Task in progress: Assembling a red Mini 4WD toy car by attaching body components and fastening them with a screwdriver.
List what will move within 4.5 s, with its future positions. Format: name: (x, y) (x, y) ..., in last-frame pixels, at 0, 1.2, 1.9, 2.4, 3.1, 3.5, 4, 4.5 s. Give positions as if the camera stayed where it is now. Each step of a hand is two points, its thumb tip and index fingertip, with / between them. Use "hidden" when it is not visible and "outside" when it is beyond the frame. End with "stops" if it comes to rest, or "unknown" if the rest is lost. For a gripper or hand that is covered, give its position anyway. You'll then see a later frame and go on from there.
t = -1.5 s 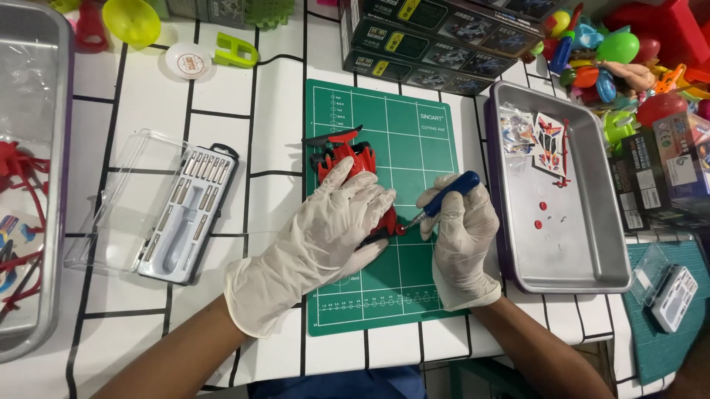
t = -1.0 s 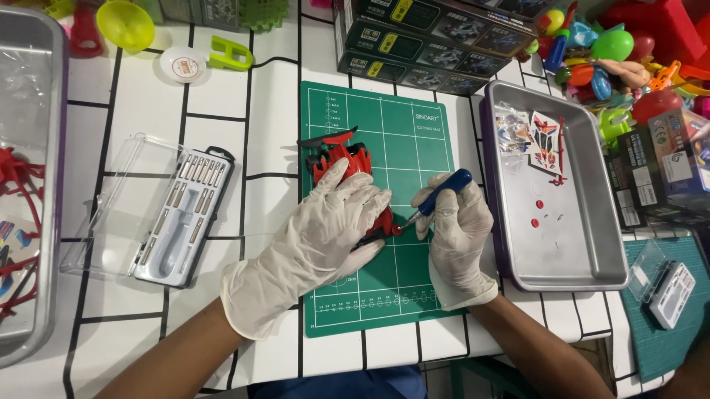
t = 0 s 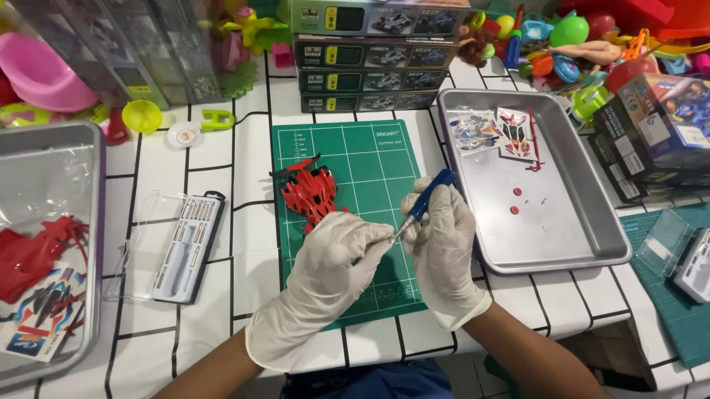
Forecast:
blue-handled screwdriver: (424, 201) (394, 233) (385, 245) stops
left hand: (389, 239)/(393, 234) (369, 227)/(359, 228) (373, 257)/(371, 252) (370, 255)/(355, 191) (334, 234)/(352, 201) (329, 226)/(346, 198) stops
right hand: (443, 184)/(419, 188) (383, 238)/(403, 240) (376, 267)/(380, 254) (379, 230)/(378, 226) (371, 234)/(365, 229) (369, 233)/(366, 229) (365, 234)/(364, 228) (366, 226)/(371, 234)

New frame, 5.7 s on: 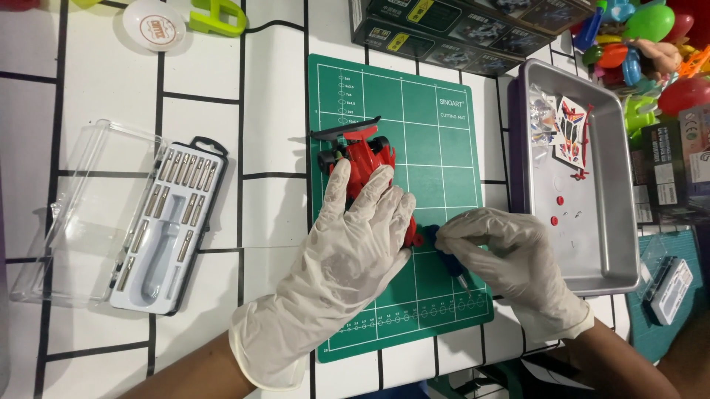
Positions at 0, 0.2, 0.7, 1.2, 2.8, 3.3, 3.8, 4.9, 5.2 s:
red Mini 4WD toy car: (363, 172) (363, 172) (364, 171) (365, 167) (391, 209) (391, 209) (391, 209) (391, 209) (387, 201)
left hand: (408, 259)/(415, 196) (411, 258)/(416, 194) (410, 257)/(415, 195) (409, 250)/(426, 198) outside outside outside/(530, 384) (394, 306)/(380, 282) (400, 258)/(385, 214)
right hand: (443, 248)/(442, 240) (444, 239)/(444, 237) (435, 243)/(434, 242) (454, 222)/(450, 216) (437, 373)/(568, 349) (555, 350)/(533, 254) (567, 382)/(537, 267) (541, 210)/(534, 232) (428, 184)/(414, 167)

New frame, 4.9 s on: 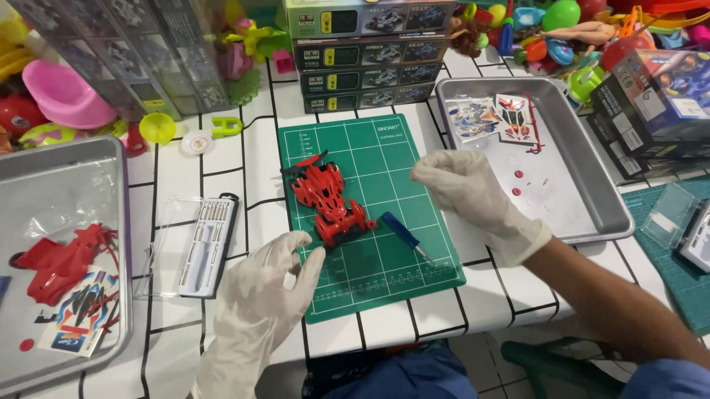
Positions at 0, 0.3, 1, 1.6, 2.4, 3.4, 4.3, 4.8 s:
left hand: (322, 255)/(309, 241) (339, 232)/(311, 201) (346, 235)/(314, 203) (358, 236)/(337, 229) (386, 278)/(382, 273) (356, 265)/(308, 178) (351, 250)/(302, 181) (350, 251)/(303, 182)
right hand: (415, 172)/(416, 187) (360, 183)/(351, 176) (346, 182)/(343, 175) (378, 205)/(379, 207) (411, 277)/(397, 281) (376, 219)/(376, 221) (372, 223)/(371, 227) (372, 222)/(369, 226)

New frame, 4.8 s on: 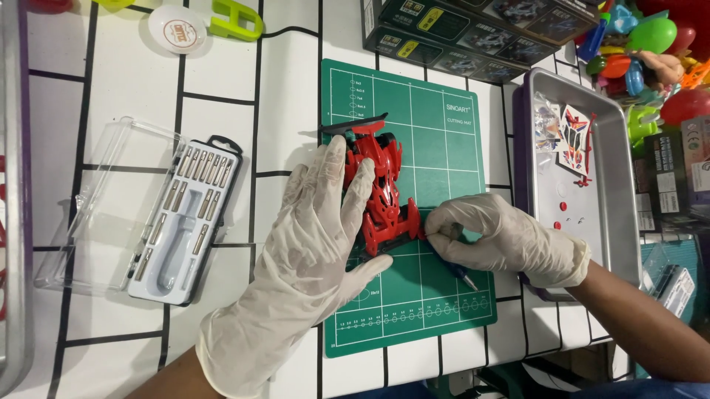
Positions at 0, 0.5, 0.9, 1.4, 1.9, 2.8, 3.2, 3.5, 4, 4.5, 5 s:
red Mini 4WD toy car: (379, 188) (379, 190) (378, 191) (377, 193) (378, 194) (379, 192) (380, 193) (379, 192) (383, 206) (394, 246) (399, 243)
blue-handled screwdriver: (459, 270) (459, 270) (459, 270) (459, 270) (459, 270) (459, 270) (459, 270) (450, 256) (537, 264) (578, 249) (572, 264)
left hand: (394, 262)/(370, 163) (393, 262)/(369, 164) (392, 263)/(369, 163) (394, 264)/(369, 164) (394, 261)/(369, 164) (394, 265)/(371, 163) (394, 264)/(373, 164) (395, 262)/(371, 165) (381, 279)/(377, 176) (404, 298)/(437, 236) (432, 285)/(416, 214)
right hand: (436, 237)/(432, 242) (435, 235)/(429, 242) (431, 235)/(428, 238) (428, 235)/(438, 240) (443, 228)/(446, 246) (428, 240)/(424, 240) (432, 252)/(423, 230) (437, 280)/(446, 251) (535, 275)/(525, 249) (557, 252)/(551, 233) (546, 256)/(555, 241)

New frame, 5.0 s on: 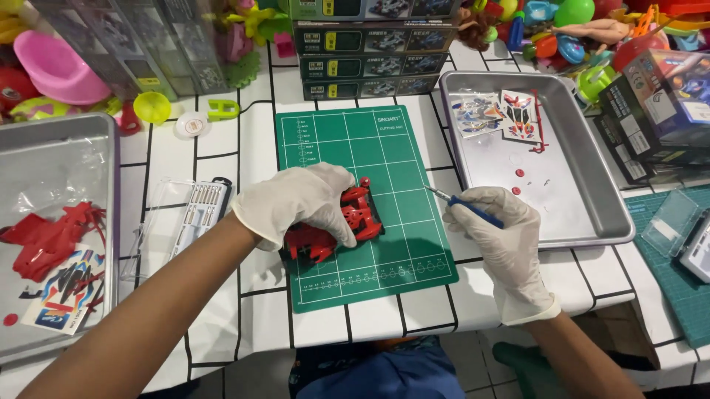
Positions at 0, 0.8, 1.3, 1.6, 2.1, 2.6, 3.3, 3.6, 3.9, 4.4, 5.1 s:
red Mini 4WD toy car: (333, 224) (334, 196) (340, 195) (341, 195) (342, 195) (342, 197) (338, 189) (337, 173) (340, 177) stops
blue-handled screwdriver: (468, 208) (392, 162) (379, 141) (382, 141) (382, 144) (383, 143) (394, 144) (397, 154) (402, 163) (404, 174) (396, 186)
left hand: (351, 245)/(345, 202) (362, 167)/(355, 171) (362, 164)/(353, 157) (367, 163)/(357, 158) (369, 159)/(357, 159) (368, 166)/(357, 166) (355, 171)/(342, 155) (344, 174)/(330, 149) (341, 182)/(329, 155) (340, 177)/(332, 162) (336, 169)/(327, 163)
right hand: (448, 208)/(457, 195) (372, 161)/(382, 146) (350, 142)/(360, 130) (354, 140)/(361, 133) (358, 142)/(363, 137) (359, 143)/(363, 138) (369, 152)/(370, 139) (372, 163)/(373, 143) (376, 175)/(385, 149) (387, 179)/(392, 165) (392, 194)/(405, 174)

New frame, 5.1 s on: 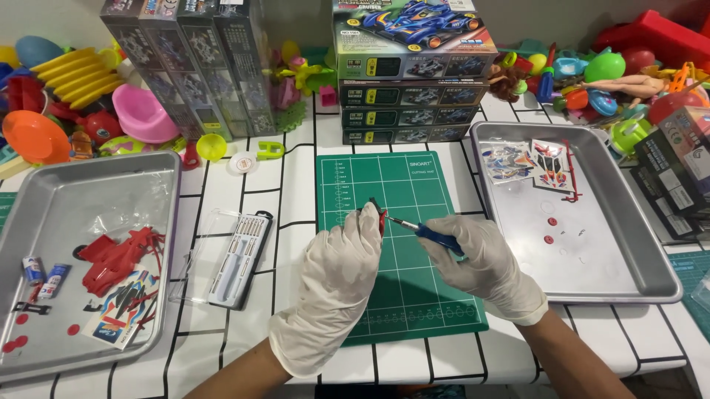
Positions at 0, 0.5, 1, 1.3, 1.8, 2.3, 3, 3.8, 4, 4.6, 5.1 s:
red Mini 4WD toy car: (379, 221) (382, 222) (381, 228) (383, 228) (380, 225) (389, 230) (391, 237) stops
blue-handled screwdriver: (430, 234) (425, 235) (436, 239) (432, 242) (425, 239) (435, 248) (447, 257) (442, 264) (449, 267) (441, 268) (449, 269)
left hand: (372, 212)/(365, 207) (371, 214)/(365, 213) (370, 219)/(364, 217) (370, 223)/(360, 221) (369, 217)/(361, 219) (383, 226)/(375, 216) (383, 232)/(379, 225) (385, 232)/(384, 235) (387, 234)/(385, 233) (387, 239)/(381, 232) (396, 246)/(385, 236)
right hand: (424, 239)/(439, 222) (426, 242)/(430, 233) (423, 255)/(431, 227) (426, 249)/(436, 231) (423, 248)/(425, 233) (429, 252)/(440, 236) (433, 260)/(437, 257) (438, 269)/(443, 245) (440, 271)/(440, 255) (434, 270)/(444, 251) (444, 270)/(440, 278)

